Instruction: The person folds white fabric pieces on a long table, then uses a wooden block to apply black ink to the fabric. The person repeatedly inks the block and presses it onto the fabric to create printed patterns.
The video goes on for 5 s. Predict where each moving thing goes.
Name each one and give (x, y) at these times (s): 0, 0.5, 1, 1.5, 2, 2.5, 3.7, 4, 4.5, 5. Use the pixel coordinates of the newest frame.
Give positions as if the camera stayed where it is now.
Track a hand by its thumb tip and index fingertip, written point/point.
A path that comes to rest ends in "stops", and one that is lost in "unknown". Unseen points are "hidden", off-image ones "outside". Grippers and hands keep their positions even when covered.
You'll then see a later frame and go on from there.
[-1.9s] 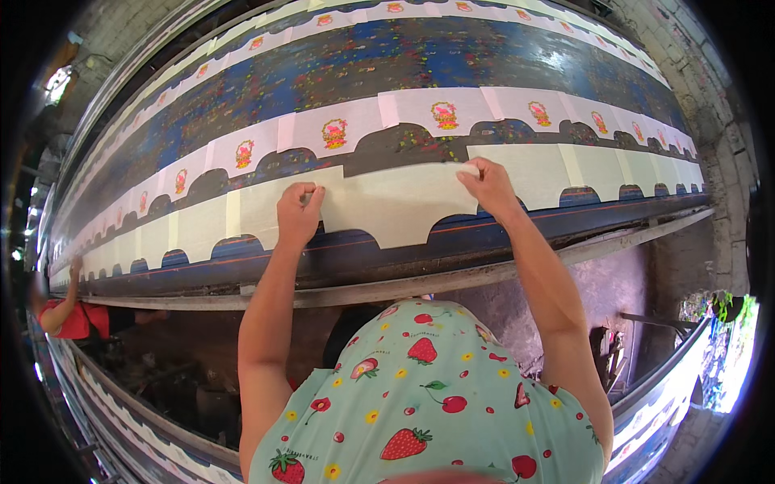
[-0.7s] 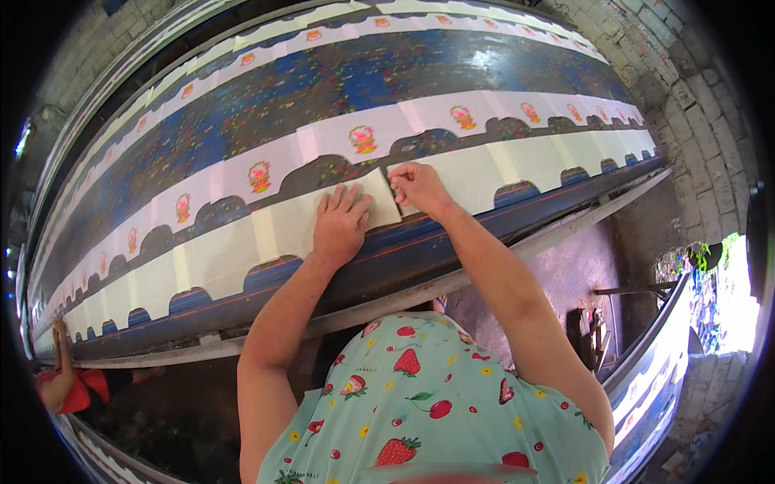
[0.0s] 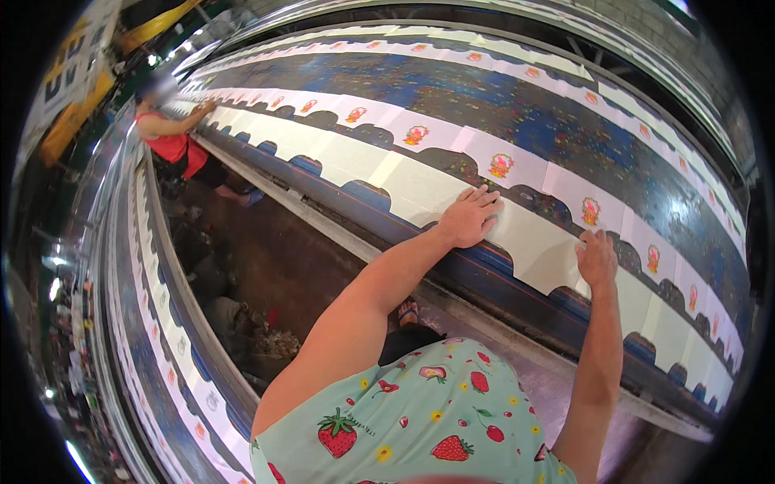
white fabric piece: (539, 248) (532, 245) (509, 294) (508, 260) (517, 239) (526, 241) (509, 234) stops
white fabric piece: (625, 302) (625, 302) (625, 302) (625, 302) (625, 302) (625, 302) (614, 303) (627, 332) (607, 314) (602, 290)
left hand: (493, 221)/(500, 204) (497, 216)/(503, 197) (467, 256)/(466, 250) (451, 202)/(447, 203) (466, 195)/(465, 190) (506, 277)/(527, 267) (579, 274)/(577, 242) (581, 279)/(592, 270) (550, 252)/(542, 257) (550, 238)/(548, 234)
right hand: (579, 252)/(584, 239) (555, 249)/(558, 246) (552, 337)/(544, 309) (560, 266)/(557, 269) (574, 256)/(572, 257) (572, 251)/(570, 254) (633, 289)/(633, 285) (618, 352)/(618, 346) (633, 321)/(632, 322) (638, 297)/(635, 303)

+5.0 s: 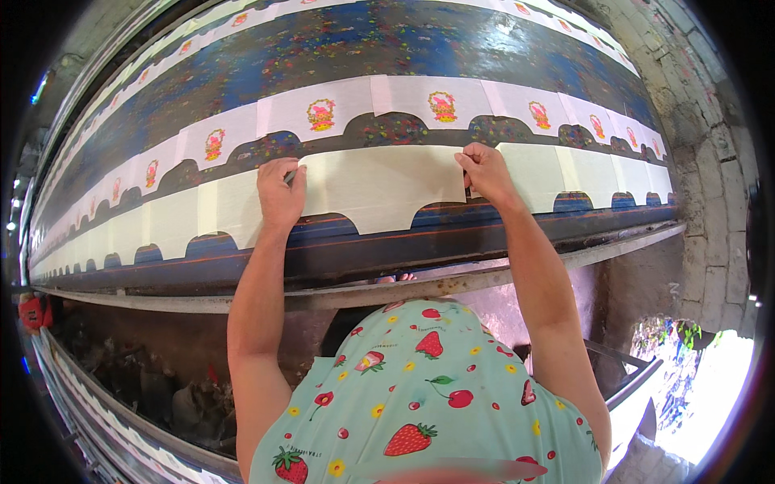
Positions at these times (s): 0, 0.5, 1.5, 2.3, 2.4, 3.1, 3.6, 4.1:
white fabric piece: (530, 174) (530, 174) (516, 189) (495, 180) (493, 178) (507, 176) (498, 176) (498, 176)
left hand: (302, 170)/(296, 168) (388, 221)/(396, 193) (478, 190)/(476, 148) (420, 162)/(409, 165) (420, 159)/(410, 161) (482, 201)/(492, 180) (539, 188)/(533, 152) (558, 181)/(553, 147)
right hand: (456, 155)/(458, 162) (453, 154)/(453, 160) (531, 207)/(531, 203) (537, 162)/(537, 163) (537, 159)/(535, 162) (536, 150)/(535, 158) (565, 164)/(564, 159) (588, 170)/(588, 166)

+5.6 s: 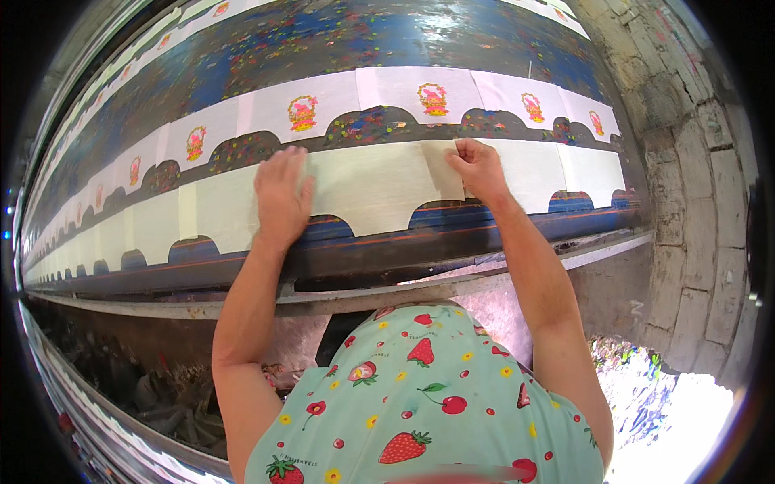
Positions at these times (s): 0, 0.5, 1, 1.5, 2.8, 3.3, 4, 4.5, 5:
white fabric piece: (375, 185) (388, 182) (355, 186) stops
white fabric piece: (524, 173) (524, 173) (507, 172) stops
white fabric piece: (593, 174) (593, 174) (593, 174) (593, 174) (593, 174) (593, 174) (572, 171) (589, 188) (585, 209)
left hand: (314, 183)/(305, 154) (440, 222)/(435, 167) (450, 174)/(421, 133) (463, 177)/(445, 145) (414, 153)/(407, 152) (431, 160)/(434, 142) (542, 183)/(528, 143) (559, 170)/(561, 142) (556, 182)/(551, 187)
right hand: (446, 155)/(445, 154) (466, 153)/(468, 150) (530, 147)/(530, 141) (528, 145)/(528, 133) (543, 156)/(541, 163) (543, 154)/(542, 160) (586, 152)/(587, 147) (608, 202)/(605, 201) (616, 197)/(614, 193)

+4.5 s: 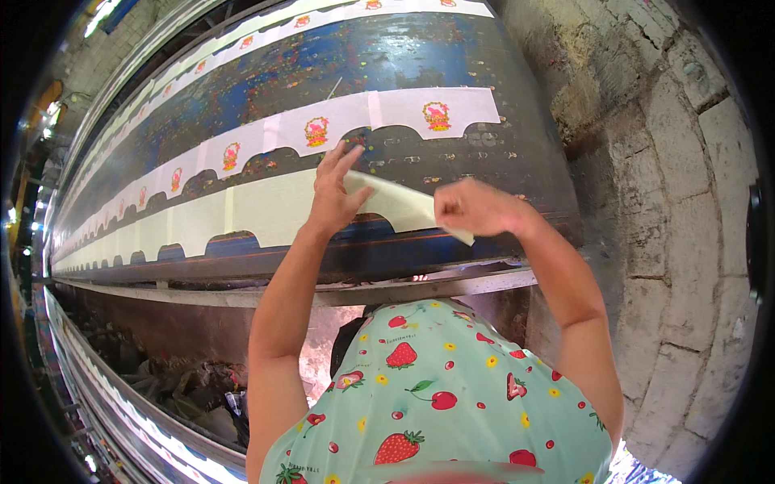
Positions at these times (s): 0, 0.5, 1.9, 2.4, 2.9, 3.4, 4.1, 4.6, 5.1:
white fabric piece: (406, 206) (416, 234) (402, 192) (423, 191) (423, 191) hidden hidden hidden hidden
left hand: (368, 190)/(361, 157) (344, 206)/(342, 212) (474, 212)/(454, 163) (508, 286)/(515, 251) (335, 354)/(342, 338) (231, 374)/(238, 376) (150, 349)/(144, 340) (123, 355)/(125, 353) (97, 324)/(96, 319)
right hand: (445, 222)/(444, 220) (492, 212)/(489, 207) (484, 161)/(480, 163) (492, 153)/(490, 159) (421, 160)/(407, 154) (214, 252)/(203, 257) (139, 273)/(138, 279) (102, 303)/(101, 311) (92, 256)/(92, 259)

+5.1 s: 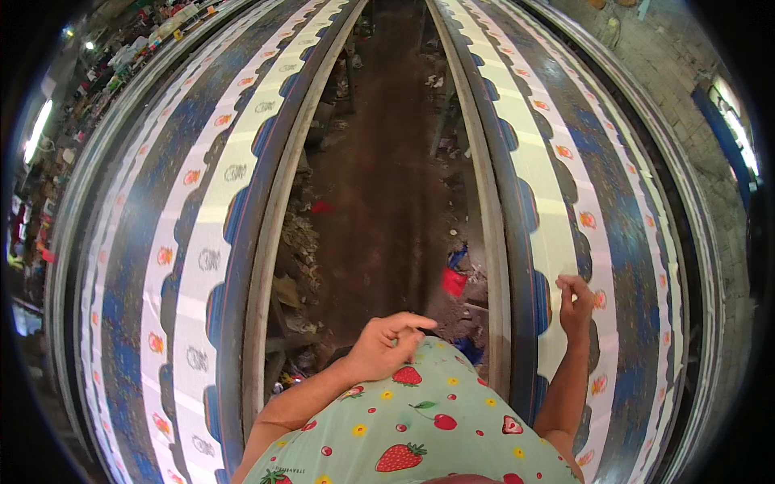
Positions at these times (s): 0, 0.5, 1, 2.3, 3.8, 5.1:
left hand: (416, 334)/(430, 326) (350, 150)/(351, 139) (343, 82)/(343, 78) (399, 9)/(401, 5) outside outside
right hand: (563, 285)/(559, 279) (447, 127)/(432, 115) (447, 79)/(441, 75) (465, 22)/(460, 16) outside outside

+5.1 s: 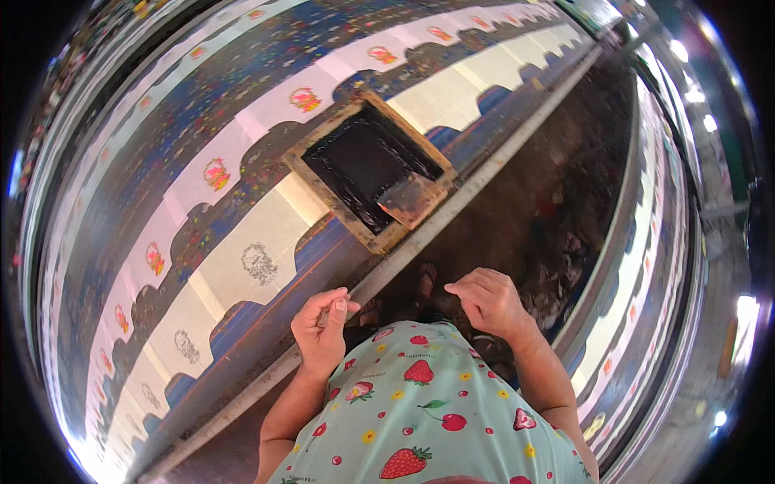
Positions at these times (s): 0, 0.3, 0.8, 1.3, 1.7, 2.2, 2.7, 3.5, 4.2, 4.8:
wooden printing screen with black ink: (369, 169) (369, 169) (369, 169) (370, 163) (396, 139) (454, 100) stops
ink-stained wooden squeegee: (412, 200) (412, 200) (412, 200) (412, 200) (412, 200) (412, 200) (488, 123) (485, 121) (433, 75) (480, 131)
left hand: (340, 302)/(343, 290) (342, 243)/(334, 229) (333, 224)/(304, 203) (345, 235)/(328, 207) (378, 205)/(372, 184) (435, 152)/(431, 135) (437, 151)/(433, 138) (436, 152)/(436, 144) (437, 141)/(416, 122) (438, 145)/(418, 121)
right hand: (462, 295)/(453, 291) (466, 239)/(472, 234) (484, 187)/(488, 181) (452, 182)/(442, 161) (467, 166)/(458, 150) (506, 136)/(502, 120) (500, 130)/(488, 123) (497, 126)/(483, 121) (442, 76)/(427, 76) (495, 137)/(478, 133)

